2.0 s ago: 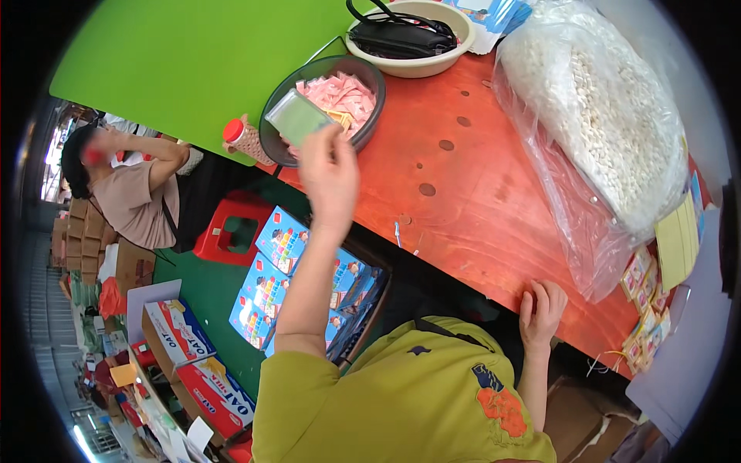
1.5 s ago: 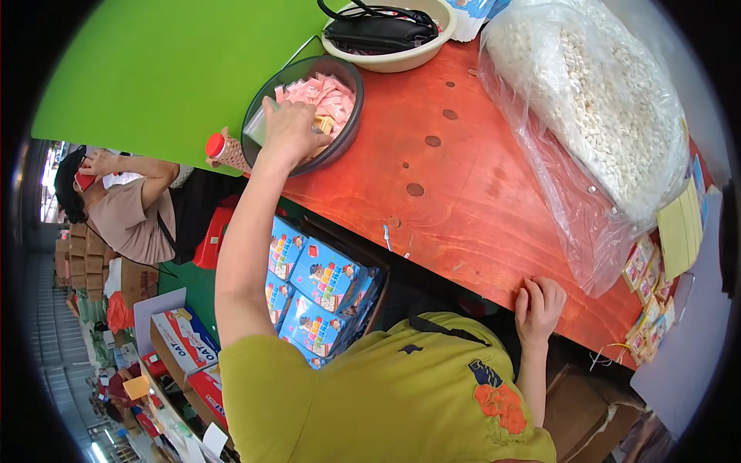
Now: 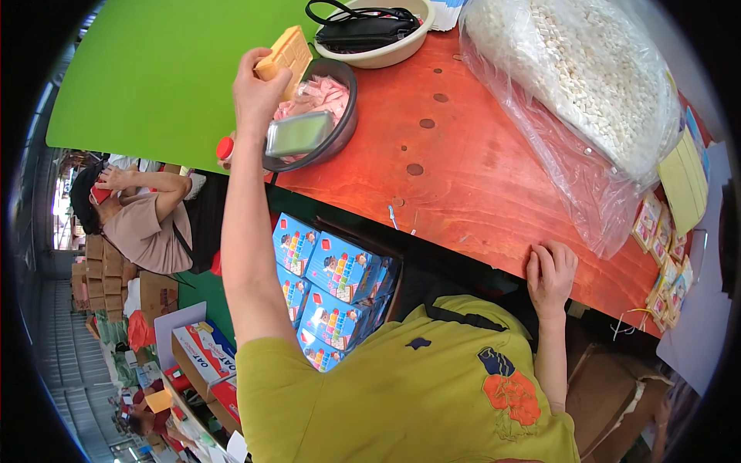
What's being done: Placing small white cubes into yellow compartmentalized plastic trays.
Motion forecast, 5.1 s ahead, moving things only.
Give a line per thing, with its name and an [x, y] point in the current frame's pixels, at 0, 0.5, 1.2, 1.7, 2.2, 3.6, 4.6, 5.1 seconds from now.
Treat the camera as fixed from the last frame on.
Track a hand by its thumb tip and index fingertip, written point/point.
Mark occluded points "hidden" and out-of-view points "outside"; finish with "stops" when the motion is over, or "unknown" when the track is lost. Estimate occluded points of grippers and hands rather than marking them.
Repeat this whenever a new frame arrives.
stack of yellow trays: [286, 60] [491, 162] [532, 228] [538, 217] [535, 218] [531, 214] [500, 169] [500, 169]
large clear bag of white cubes: [573, 93] [573, 93] [573, 93] [573, 93] [573, 93] [573, 93] [588, 86] [590, 72]
left hand: [285, 70]/[266, 53] [475, 184]/[456, 148] [521, 229]/[510, 184] [523, 208]/[530, 189] [513, 202]/[530, 189] [509, 187]/[519, 180] [567, 125]/[573, 120] [580, 108]/[584, 109]
right hand: [536, 254]/[540, 247] [546, 236]/[542, 224] [548, 225]/[541, 209] [559, 215]/[560, 210] [564, 209]/[561, 206] [579, 144]/[582, 141] [536, 231]/[542, 210] [581, 143]/[585, 131]

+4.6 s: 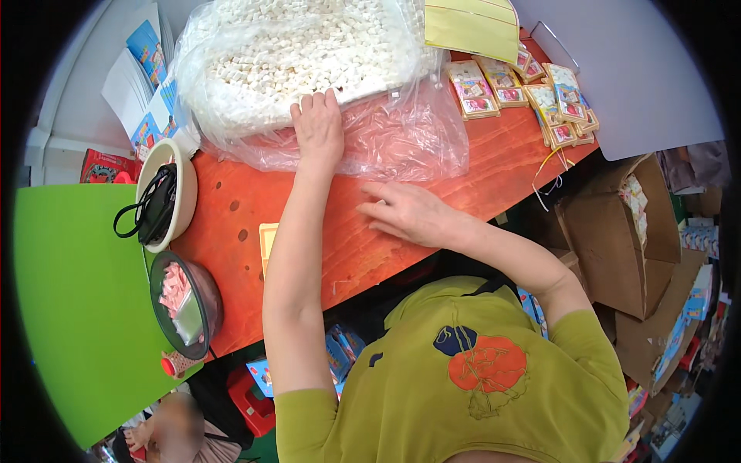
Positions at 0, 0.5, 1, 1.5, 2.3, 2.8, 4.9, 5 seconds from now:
stack of yellow trays: [269, 245] [269, 245] [269, 245] [269, 245] [269, 245] hidden [284, 272] [287, 272]
large clear bag of white cubes: [307, 67] [297, 50] [297, 50] [300, 48] [291, 61] [283, 65] [272, 188] [272, 188]
left hand: [329, 112]/[330, 101] [317, 91]/[320, 89] [353, 104]/[358, 95] [352, 95]/[344, 90] [321, 130]/[301, 107] [326, 100]/[300, 83] [289, 258]/[268, 256] [290, 257]/[272, 255]
right hand: [380, 224]/[365, 207] [357, 107]/[353, 92] [340, 110]/[340, 104] [383, 128]/[380, 105] [367, 75]/[370, 53] [349, 108]/[335, 92] [374, 202]/[365, 193] [369, 205]/[360, 195]

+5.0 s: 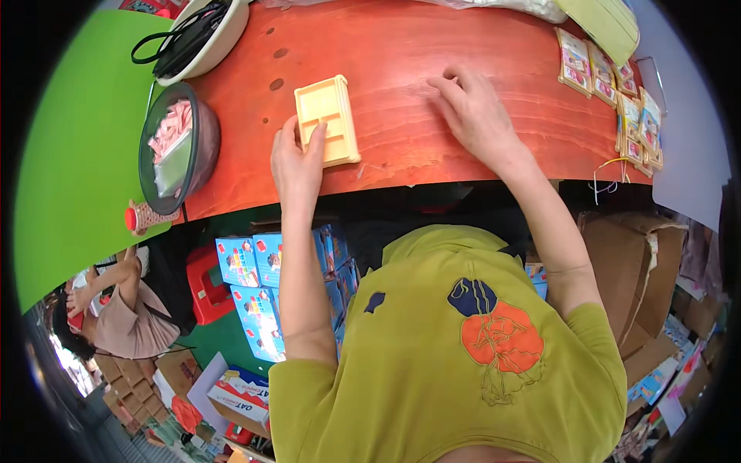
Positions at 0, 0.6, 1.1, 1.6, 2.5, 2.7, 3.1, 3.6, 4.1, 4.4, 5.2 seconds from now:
stack of yellow trays: [326, 122] [362, 95] [359, 121] [347, 91] [398, 98] [415, 88] [394, 94] [377, 102] [378, 112] [362, 101] [406, 101]
left hand: [321, 124]/[299, 118] [347, 103]/[351, 82] [315, 111]/[362, 83] [340, 81]/[360, 67] [380, 84]/[384, 72] [412, 85]/[408, 71] [394, 87]/[386, 72] [366, 95]/[370, 83] [367, 100]/[368, 87] [362, 93]/[367, 83] [426, 87]/[400, 67]
right hand: [438, 102]/[434, 87] [384, 121]/[388, 84] [400, 95]/[388, 86] [383, 125]/[390, 120] [506, 100]/[516, 104] [430, 130]/[438, 129] [415, 131]/[429, 123] [410, 144]/[416, 141] [455, 32]/[456, 31] [403, 112]/[403, 105] [480, 100]/[476, 96]

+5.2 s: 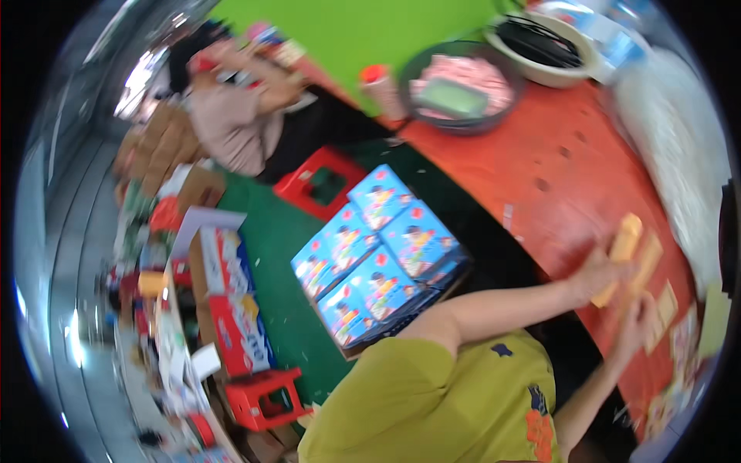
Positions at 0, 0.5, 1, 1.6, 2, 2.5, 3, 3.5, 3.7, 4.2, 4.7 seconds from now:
stack of yellow trays: [618, 257] [609, 244] [588, 228] [566, 207] [580, 209] [539, 181] [562, 189] [516, 172] [528, 178] [518, 170] [491, 170]
yellow compartment tray: [643, 266] [653, 280] stops
yellow compartment tray: hidden hidden hidden hidden hidden [610, 210] [619, 230] stops
yellow compartment tray: hidden hidden hidden hidden hidden hidden hidden [588, 191] [606, 185] stops
left hand: [632, 262]/[624, 231] [626, 251]/[613, 216] [607, 234]/[590, 200] [575, 203]/[576, 201] [586, 206]/[586, 202] [554, 166]/[549, 168] [567, 181]/[567, 184] [527, 158]/[522, 157] [532, 165]/[533, 166] [517, 156]/[523, 159] [497, 153]/[497, 155]
right hand: [636, 295]/[635, 290] [617, 281]/[614, 279] [598, 266]/[594, 276] [578, 250]/[583, 254] [571, 251]/[576, 255] [588, 224]/[590, 233] [558, 231]/[561, 236] [569, 196]/[571, 205] [548, 204]/[548, 212] [531, 203]/[534, 209] [530, 169]/[537, 178]

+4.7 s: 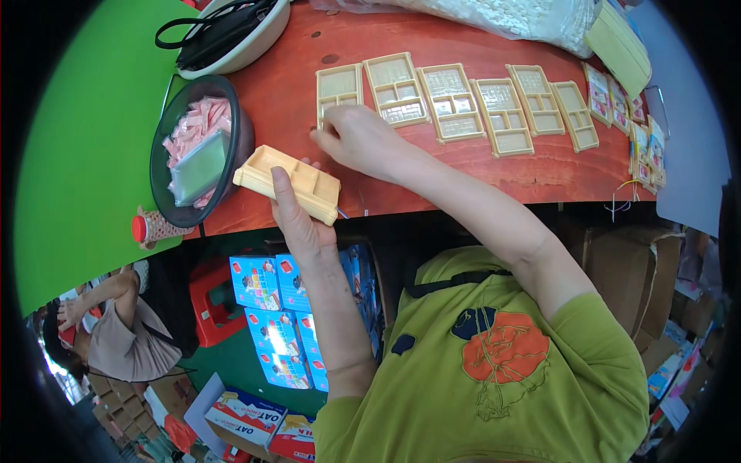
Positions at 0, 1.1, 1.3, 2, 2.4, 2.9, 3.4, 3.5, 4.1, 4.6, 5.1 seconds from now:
stack of yellow trays: [288, 184] [330, 186] [368, 177] [383, 186] [440, 161] [490, 165] [507, 178] [512, 177] [539, 175] [532, 203] [506, 221]
yellow compartment tray: hidden hidden hidden hidden hidden [564, 165] [550, 153] stops
yellow compartment tray: hidden hidden hidden hidden hidden hidden hidden hidden [620, 183] [595, 158] [595, 150]
left hand: [273, 171]/[282, 161] [334, 186]/[324, 162] [392, 177]/[360, 147] [413, 178]/[374, 151] [468, 167]/[445, 132] [528, 161]/[502, 135] [547, 184]/[521, 153] [553, 188]/[526, 153] [582, 175]/[560, 154] [574, 215]/[550, 177] [545, 242]/[523, 194]
right hand: [317, 143]/[333, 139] [384, 224]/[391, 215] [421, 221]/[425, 218] [457, 185]/[467, 186] [485, 216]/[489, 209] [571, 209]/[578, 215] [539, 221]/[545, 214] [539, 226]/[544, 220] [607, 212]/[610, 217] [581, 180]/[586, 184] [563, 158]/[581, 140]

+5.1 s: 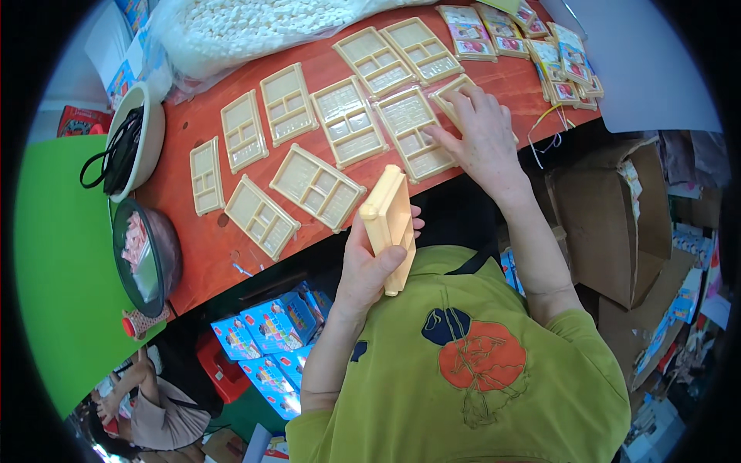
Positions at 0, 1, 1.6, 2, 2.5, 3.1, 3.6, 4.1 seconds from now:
stack of yellow trays: [389, 227] [308, 266] [133, 275] [132, 244] stops
yellow compartment tray: [244, 131] [244, 131] [244, 131] [244, 131] [244, 131] [242, 136] [316, 92] [331, 63]
yellow compartment tray: [460, 102] [462, 121] stops
left hand: [403, 249]/[392, 194] [287, 297]/[309, 233] [117, 283]/[117, 272] [117, 257]/[119, 254] [225, 110]/[219, 102] [221, 143]/[215, 141] [292, 90]/[288, 74] [323, 54]/[318, 42]
right hand: [436, 128]/[449, 97] [327, 202]/[322, 188] [347, 201]/[343, 195] [373, 198]/[370, 191] [326, 20]/[329, 17] [314, 24]/[304, 13] [314, 22]/[299, 18] [306, 39]/[297, 36]

